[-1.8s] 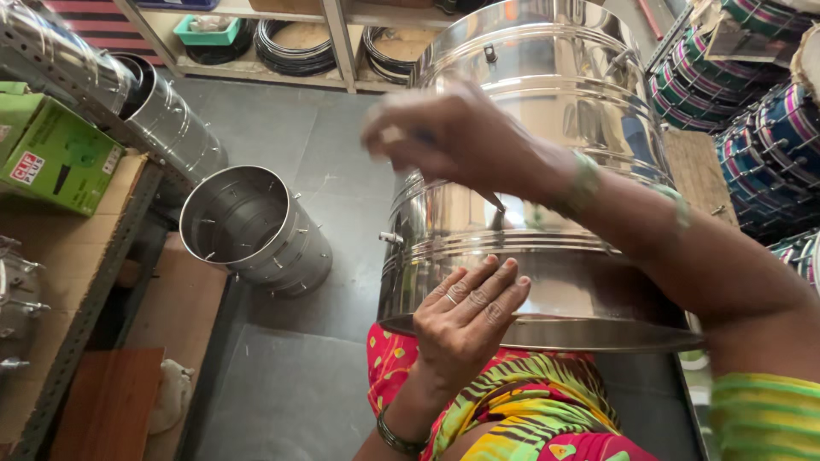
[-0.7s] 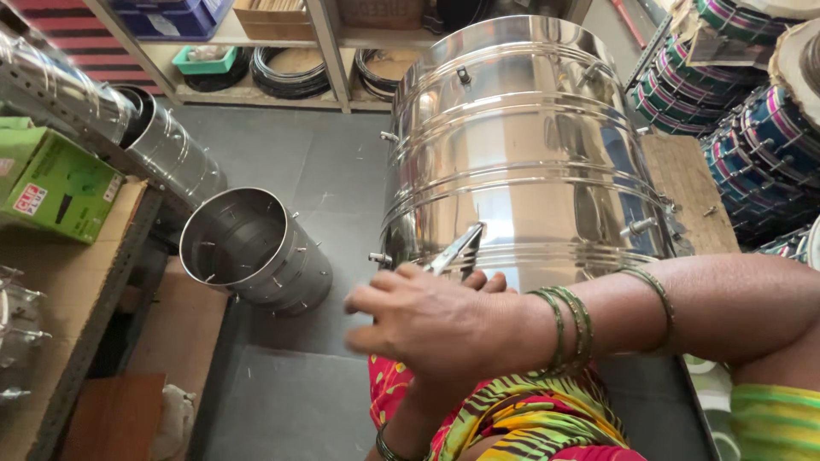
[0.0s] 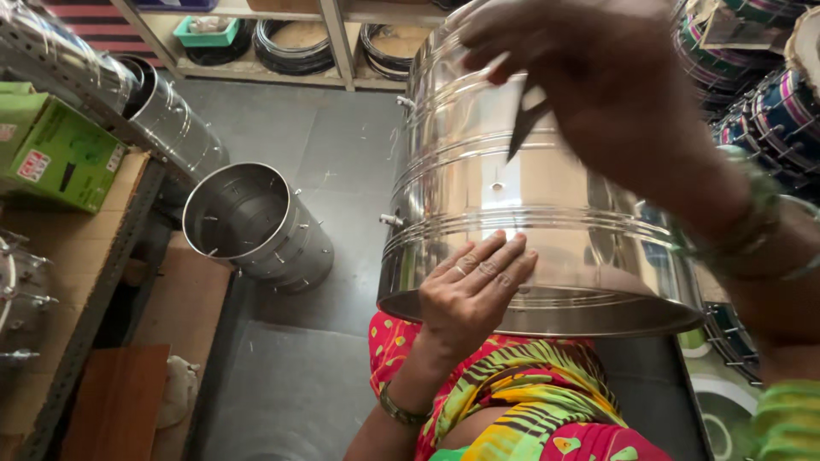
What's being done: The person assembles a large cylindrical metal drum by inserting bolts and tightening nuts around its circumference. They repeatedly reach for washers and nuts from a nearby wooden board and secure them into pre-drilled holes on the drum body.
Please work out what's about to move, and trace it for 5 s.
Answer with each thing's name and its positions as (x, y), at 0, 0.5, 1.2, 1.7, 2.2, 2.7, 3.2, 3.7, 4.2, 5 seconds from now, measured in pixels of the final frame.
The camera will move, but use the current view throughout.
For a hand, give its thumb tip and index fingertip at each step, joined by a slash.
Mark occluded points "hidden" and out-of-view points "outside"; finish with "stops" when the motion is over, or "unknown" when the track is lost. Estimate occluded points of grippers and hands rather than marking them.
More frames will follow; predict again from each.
large shiny steel drum shell: (532, 179) (570, 168) (586, 160) (573, 165) (539, 170) (476, 177) (448, 176) (486, 182) (482, 183) (482, 160)
blue-handled scissors: (528, 115) (634, 235) (680, 287) (672, 260) (673, 255) (684, 259) stops
left hand: (516, 270)/(530, 252) (552, 286)/(508, 196) (526, 275)/(483, 201) (505, 278)/(469, 210) (478, 297)/(444, 218) (368, 249)/(373, 240) (325, 267)/(333, 252) (374, 266)/(378, 243) (365, 270)/(367, 248) (381, 241)/(386, 226)
right hand: (522, 51)/(495, 58) outside (727, 285)/(747, 283) (723, 265)/(739, 260) (721, 266)/(737, 255) (642, 217)/(652, 211) (647, 197)/(647, 190) (637, 202)/(635, 207) (641, 203)/(634, 210) (721, 223)/(711, 221)

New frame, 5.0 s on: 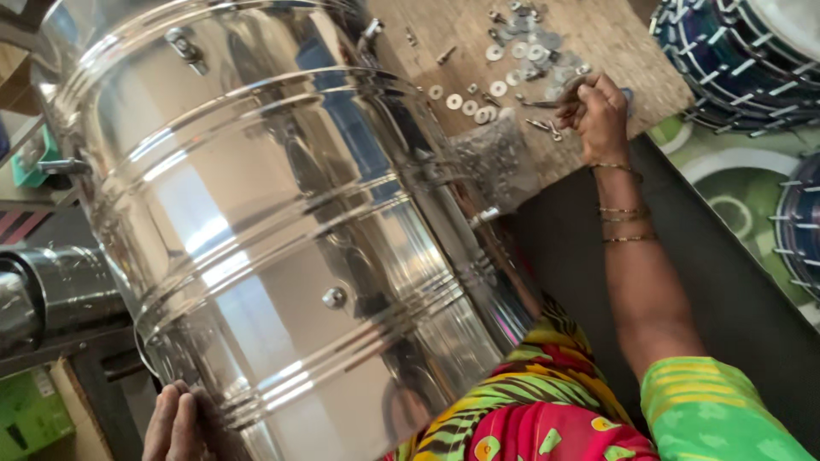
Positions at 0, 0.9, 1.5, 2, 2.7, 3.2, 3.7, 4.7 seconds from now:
large shiny steel drum shell: (269, 211) (296, 224) (298, 222) (284, 251) (279, 252) (260, 255) (240, 276) (229, 289)
chrome lug bolt: hidden hidden hidden hidden hidden hidden (518, 159) (172, 445)
left hand: (198, 399)/(184, 393) (275, 445)/(205, 396) outside/(187, 399) outside/(174, 412) outside/(178, 418) outside/(172, 415) outside/(161, 412) outside/(130, 455)
right hand: (585, 85)/(574, 90) (522, 208)/(520, 200) (522, 214)/(521, 191) (513, 200)/(522, 199) (520, 179)/(524, 183) (524, 190)/(532, 186) (539, 178)/(534, 164) (167, 431)/(195, 407)

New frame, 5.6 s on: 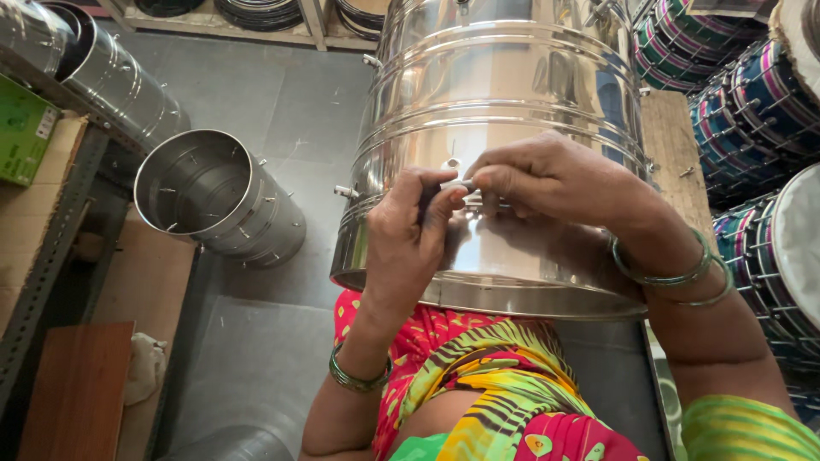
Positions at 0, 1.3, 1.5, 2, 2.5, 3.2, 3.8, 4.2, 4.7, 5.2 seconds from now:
left hand: (458, 189)/(451, 178) (460, 195)/(446, 203) (462, 194)/(448, 200) (460, 202)/(449, 202) (460, 205)/(450, 207) stops

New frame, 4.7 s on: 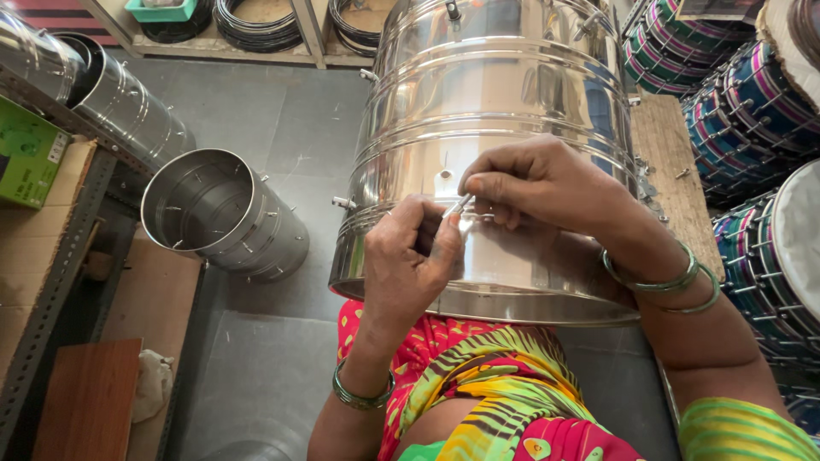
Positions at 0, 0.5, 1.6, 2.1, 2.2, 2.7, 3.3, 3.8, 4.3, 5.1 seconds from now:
chrome lug bolt: (459, 205) (458, 207) (458, 208) (455, 206) (454, 204) (444, 197) (445, 199) (449, 201) stops
left hand: (455, 215)/(447, 220) (454, 216)/(447, 221) (455, 218)/(445, 224) (445, 211)/(442, 221) (443, 211)/(442, 221) (446, 215)/(433, 194) (440, 204)/(435, 202) (430, 197)/(434, 213) stops
right hand: (476, 186)/(461, 192) (472, 191)/(457, 190) (474, 192)/(459, 196) (480, 201)/(467, 196) (478, 202)/(465, 194) (474, 190)/(462, 182) (475, 196)/(464, 185) (506, 145)/(486, 142) (495, 163)/(488, 152) (504, 139)/(472, 151)

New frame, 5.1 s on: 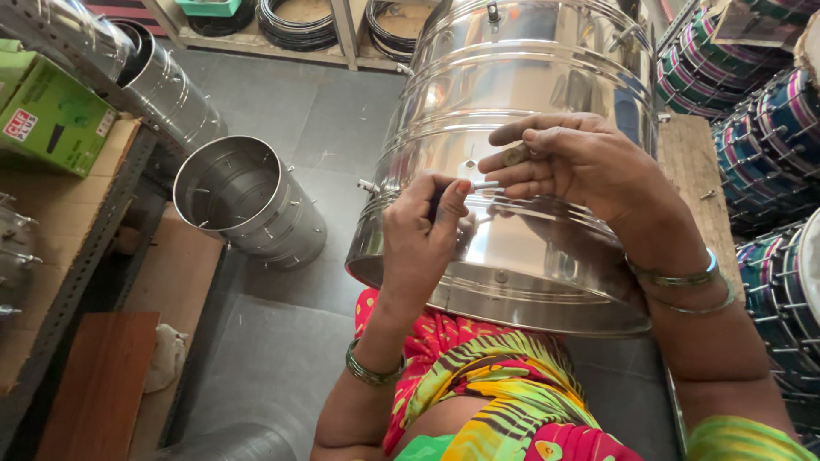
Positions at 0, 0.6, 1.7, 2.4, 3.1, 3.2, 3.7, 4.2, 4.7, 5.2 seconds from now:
large shiny steel drum shell: (515, 154) (515, 154) (515, 154) (515, 154) (515, 154) (515, 154) (515, 154) (521, 171) (549, 166) (554, 156)
chrome lug bolt: (482, 187) (473, 182) (476, 183) (471, 174) (438, 161) (441, 157) (448, 147) (455, 138) (457, 148) (455, 153)
flat metal washer: (515, 156) (494, 174) (471, 185) (467, 176) (436, 162) (438, 157) hidden hidden hidden (460, 159)
left hand: (464, 182)/(461, 195) (457, 183)/(456, 182) (461, 193)/(465, 183) (457, 188)/(457, 176) (428, 161)/(430, 150) (427, 157)/(432, 148) (450, 157)/(452, 153) (462, 145)/(456, 133) (463, 156)/(461, 147) (460, 155)/(455, 148)
right hand: (536, 132)/(503, 142) (517, 158)/(501, 158) (509, 174)/(493, 162) (495, 186)/(472, 139) (508, 177)/(496, 166) (508, 177)/(495, 166) (508, 179)/(496, 169) (576, 175)/(563, 169) (775, 230)/(769, 227) (679, 258)/(674, 262)

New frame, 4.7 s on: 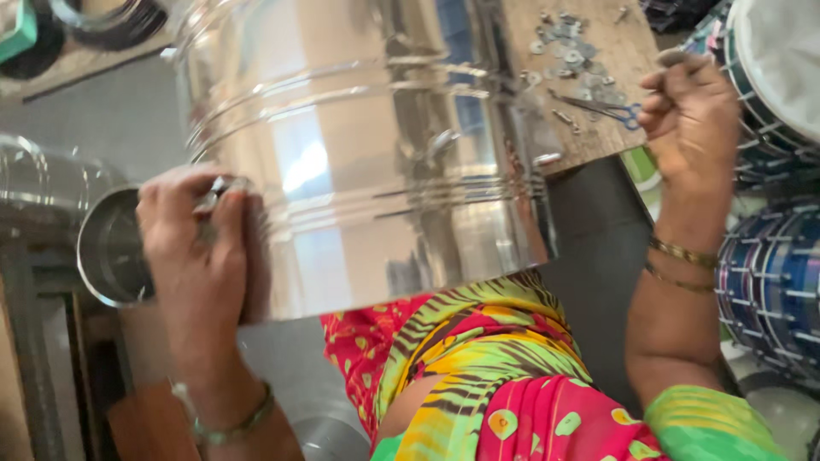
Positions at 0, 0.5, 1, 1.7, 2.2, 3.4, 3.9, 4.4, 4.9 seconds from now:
large shiny steel drum shell: (365, 134) (369, 116) (359, 125) (361, 122) (366, 122) (321, 132) (302, 156) (337, 133) (343, 134)
blue-handled scissors: (602, 110) (602, 110) (602, 110) (588, 106) (576, 131) stops
chrome lug bolt: (219, 187) (208, 206) (201, 219) (201, 222) (204, 226) (209, 209) (223, 207) (231, 206) (234, 207)
flat metal washer: hidden (223, 208) (216, 220) (218, 223) (219, 226) hidden hidden hidden hidden
left hand: (236, 192)/(224, 183) (217, 205)/(205, 198) (209, 218)/(203, 217) (208, 223)/(193, 214) (209, 228)/(202, 219) (227, 215)/(207, 202) (239, 215)/(223, 201) (248, 217)/(227, 202) (251, 217)/(230, 203)
right hand: (677, 64)/(669, 64) (603, 111)/(599, 117) (586, 105)/(595, 89) (591, 115)/(592, 102) (580, 94)/(585, 91) (667, 108)/(667, 112) (358, 314)/(362, 315) (374, 207)/(371, 199) (379, 201)/(375, 186)

